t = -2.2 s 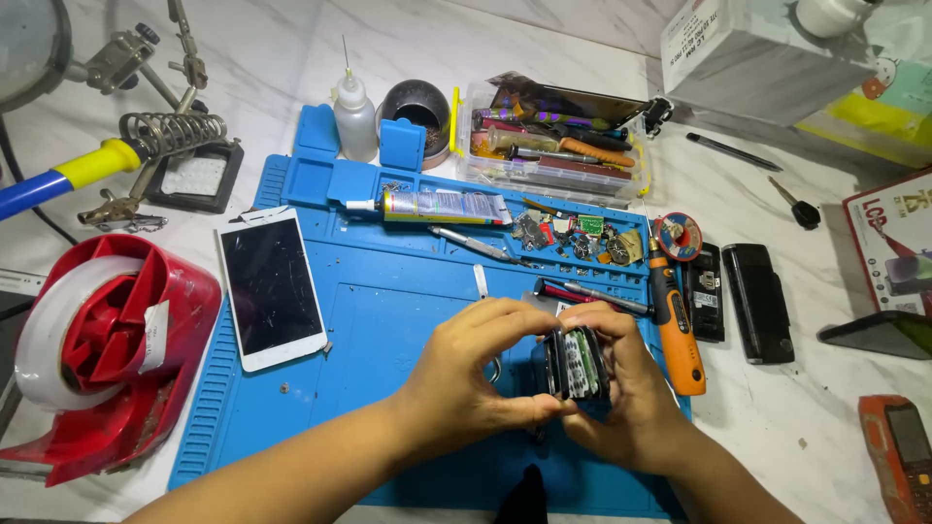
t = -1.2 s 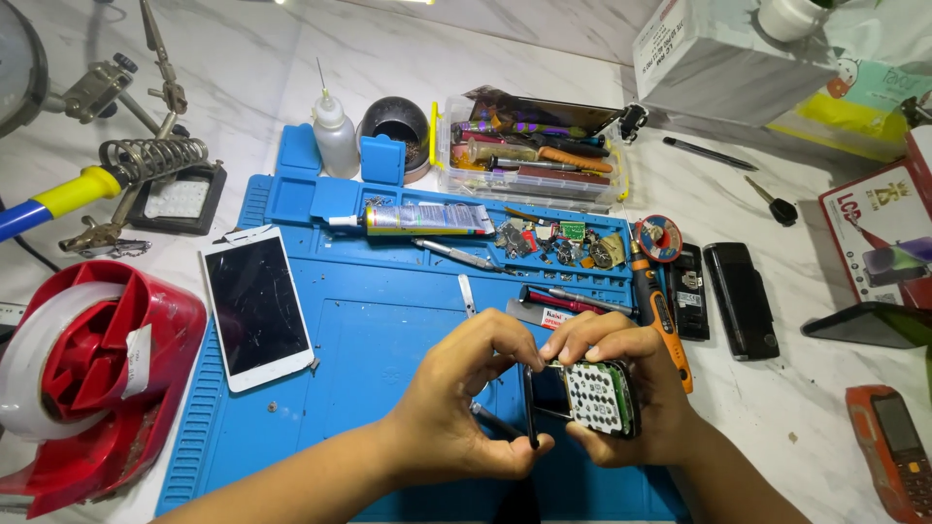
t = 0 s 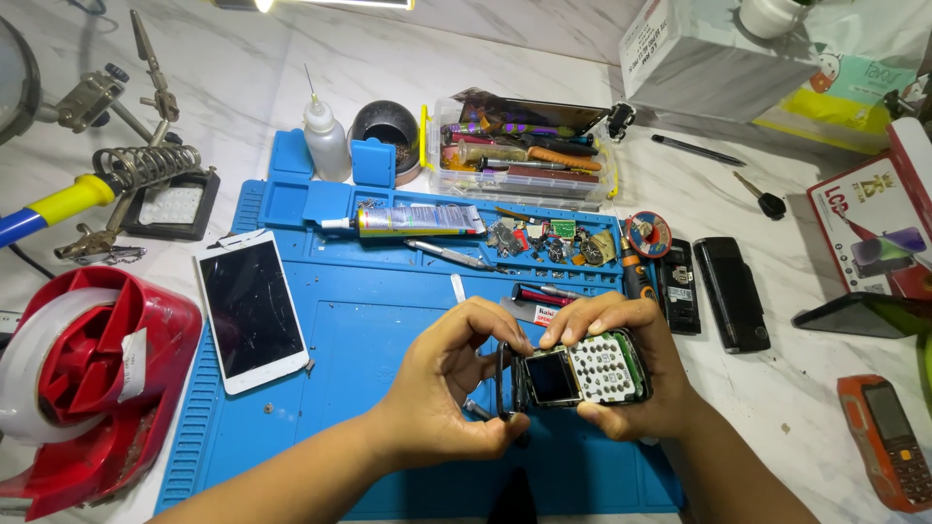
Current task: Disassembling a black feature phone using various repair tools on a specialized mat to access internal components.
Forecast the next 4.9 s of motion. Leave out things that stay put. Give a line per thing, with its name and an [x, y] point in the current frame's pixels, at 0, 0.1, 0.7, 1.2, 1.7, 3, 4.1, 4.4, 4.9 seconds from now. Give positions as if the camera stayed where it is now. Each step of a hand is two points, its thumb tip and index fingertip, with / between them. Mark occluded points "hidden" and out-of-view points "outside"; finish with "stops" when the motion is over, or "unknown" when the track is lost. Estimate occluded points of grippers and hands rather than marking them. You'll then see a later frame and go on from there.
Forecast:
black feature phone: [577, 374] [577, 371] [542, 350] [541, 334] [535, 337] [501, 374] [404, 447] [399, 435] [411, 444]
grey precision screwdriver with black cap: [478, 412] [478, 412] [478, 412] [478, 412] [478, 412] [478, 412] [497, 369] [497, 345] [514, 356]
left hand: [526, 417]/[515, 351] [523, 414]/[513, 349] [537, 388]/[514, 326] [523, 360]/[512, 310] [531, 364]/[514, 359] [402, 287]/[438, 280] [438, 456]/[432, 410] [431, 444]/[420, 405] [445, 448]/[430, 407]
right hand: [585, 410]/[599, 336] [582, 404]/[598, 334] [538, 393]/[531, 310] [556, 352]/[546, 279] [547, 365]/[522, 297] [559, 389]/[536, 378] [541, 403]/[538, 386] [528, 391]/[526, 354] [519, 399]/[513, 369]

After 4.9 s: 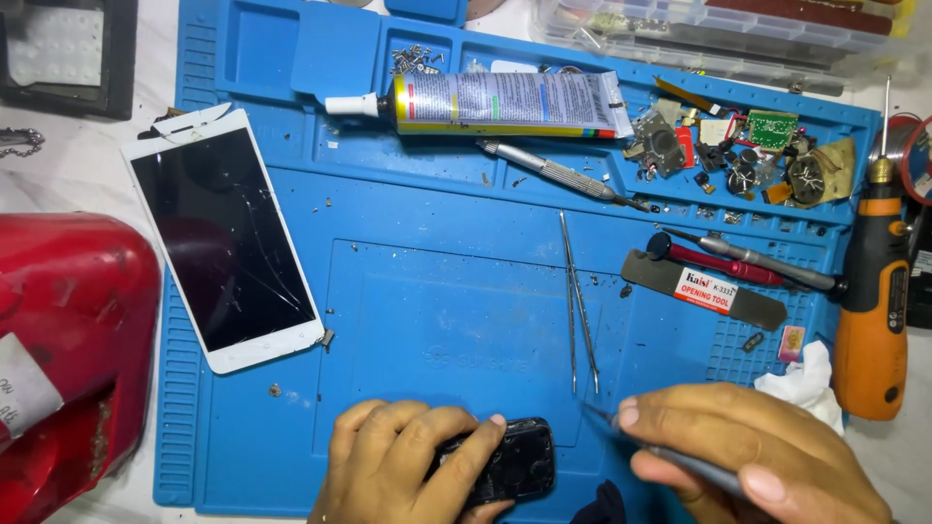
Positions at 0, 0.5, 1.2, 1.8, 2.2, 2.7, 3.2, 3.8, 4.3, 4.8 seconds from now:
black feature phone: [466, 464] [454, 467] [448, 466] [454, 511] [498, 439] outside outside outside [525, 483] [526, 425]
grey precision screwdriver with black cap: [684, 461] [632, 503] outside outside outside [694, 500] outside outside outside outside
left hand: [514, 480]/[496, 422] [504, 492]/[500, 435] [495, 495]/[495, 436] outside/[495, 454] [491, 445]/[516, 393] outside outside outside/[640, 509] outside/[588, 395] [524, 458]/[554, 375]
right hand: [650, 468]/[652, 429] [584, 506]/[574, 453] [548, 506]/[538, 473] outside [605, 453]/[673, 454] [600, 414]/[705, 465] [605, 447]/outside [646, 495]/outside [619, 465]/outside [629, 460]/outside

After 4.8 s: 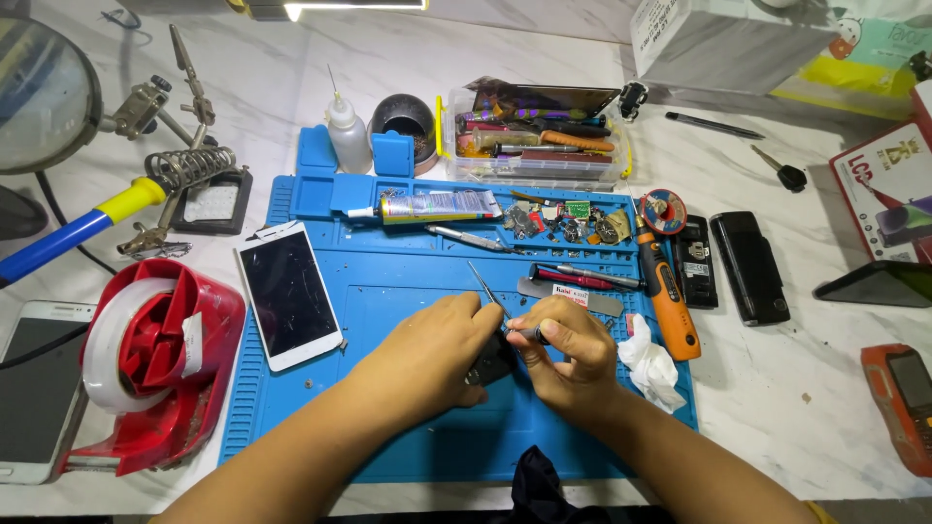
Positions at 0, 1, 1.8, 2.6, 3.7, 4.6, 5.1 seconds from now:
grey precision screwdriver with black cap: [526, 332] [550, 329] [535, 326] [535, 328] [529, 335] [524, 323] [518, 321]
left hand: [475, 395]/[482, 331] [526, 331]/[532, 331] [525, 328]/[527, 330] [523, 338]/[516, 334] [516, 343]/[533, 337] [499, 346]/[493, 325] [497, 333]/[497, 330]
right hand: [509, 335]/[539, 324] [530, 329]/[555, 325] [522, 333]/[542, 324] [521, 337]/[537, 327] [513, 340]/[533, 328] [508, 335]/[536, 306] [507, 337]/[526, 303]

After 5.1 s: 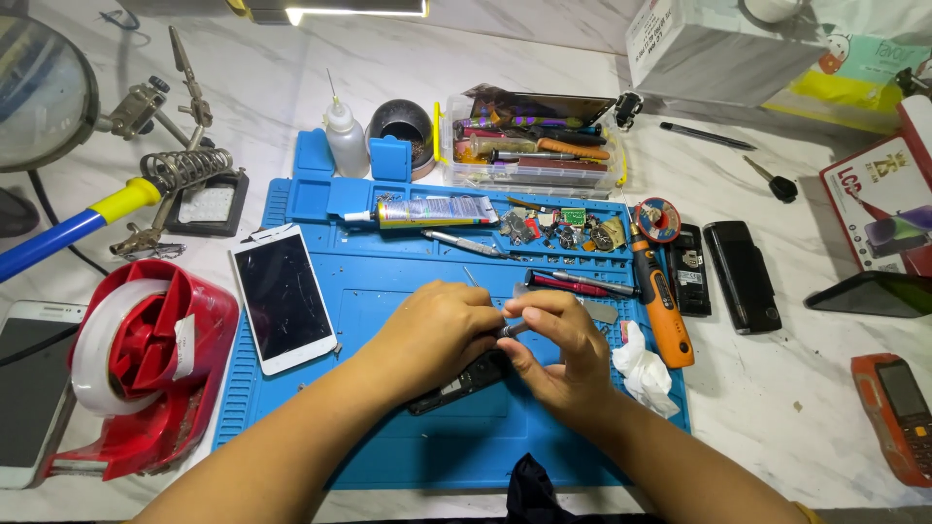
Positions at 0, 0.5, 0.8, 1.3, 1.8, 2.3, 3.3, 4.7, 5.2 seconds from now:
grey precision screwdriver with black cap: [514, 326] [517, 324] [516, 319] [525, 316] [524, 314] [529, 312] [530, 313] [523, 326] [523, 336]
right hand: [502, 342]/[522, 308] [514, 331]/[532, 302] [509, 329]/[536, 292] [517, 331]/[544, 285] [512, 332]/[547, 292] [514, 327]/[550, 290] [520, 335]/[552, 300] [502, 342]/[526, 309] [511, 344]/[537, 332]

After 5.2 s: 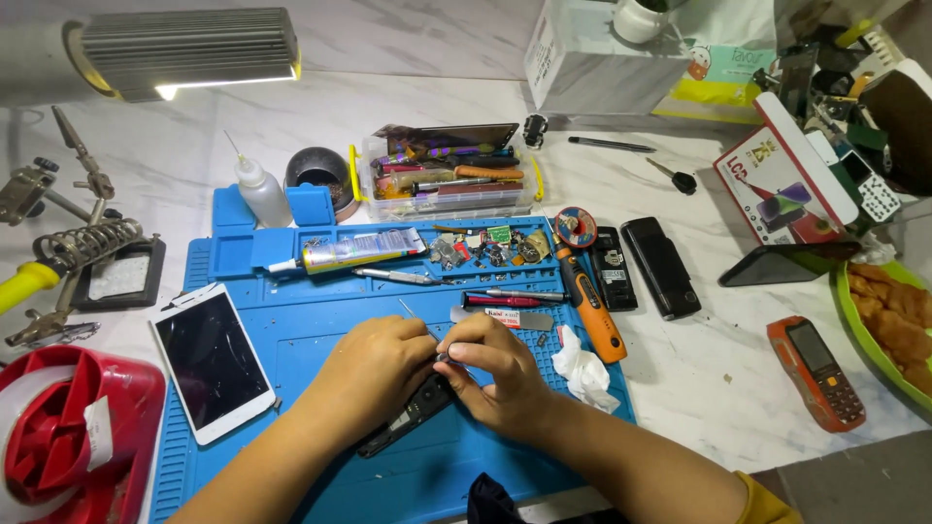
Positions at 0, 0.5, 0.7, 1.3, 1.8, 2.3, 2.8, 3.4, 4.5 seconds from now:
grey precision screwdriver with black cap: [446, 357] [452, 348] [456, 343] [477, 327] [457, 336] [441, 341] [432, 358] hidden [438, 342]
left hand: [440, 360]/[421, 367] [416, 360]/[434, 353] [428, 352]/[436, 345] [423, 340]/[430, 327] [404, 356]/[403, 354] [416, 401]/[413, 362] [425, 405]/[412, 374] [431, 406]/[408, 378] [415, 370]/[414, 362]
right hand: [440, 366]/[453, 351] [444, 362]/[459, 338] [446, 358]/[468, 330] [464, 341]/[498, 312] [446, 350]/[474, 313] [430, 355]/[449, 325] [433, 371]/[446, 350] [441, 359]/[454, 345] [430, 354]/[431, 320]

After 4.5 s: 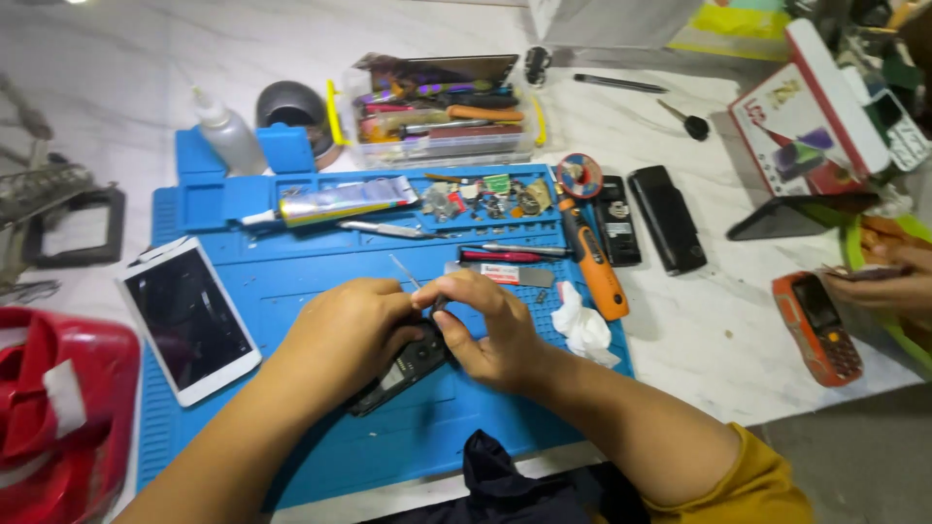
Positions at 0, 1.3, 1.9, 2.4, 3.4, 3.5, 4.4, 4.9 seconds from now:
black feature phone: [399, 371] [395, 370] [393, 370] [400, 351] [406, 356] [404, 356] [412, 360] [414, 363]
grey precision screwdriver with black cap: [435, 304] [436, 300] [431, 302] [442, 291] [446, 288] [446, 288] [473, 282] [489, 276]
left hand: [411, 331]/[410, 323] [402, 328]/[406, 324] [402, 325]/[405, 319] [425, 382]/[405, 326] [412, 376]/[405, 330] [413, 375]/[405, 328] [431, 336]/[418, 319] [431, 322]/[412, 329]
right hand: [427, 317]/[428, 281] [431, 310]/[444, 272] [417, 321]/[432, 273] [429, 307]/[441, 263] [437, 307]/[450, 255] [440, 305]/[452, 252] [471, 299]/[503, 247] [481, 293]/[518, 238]

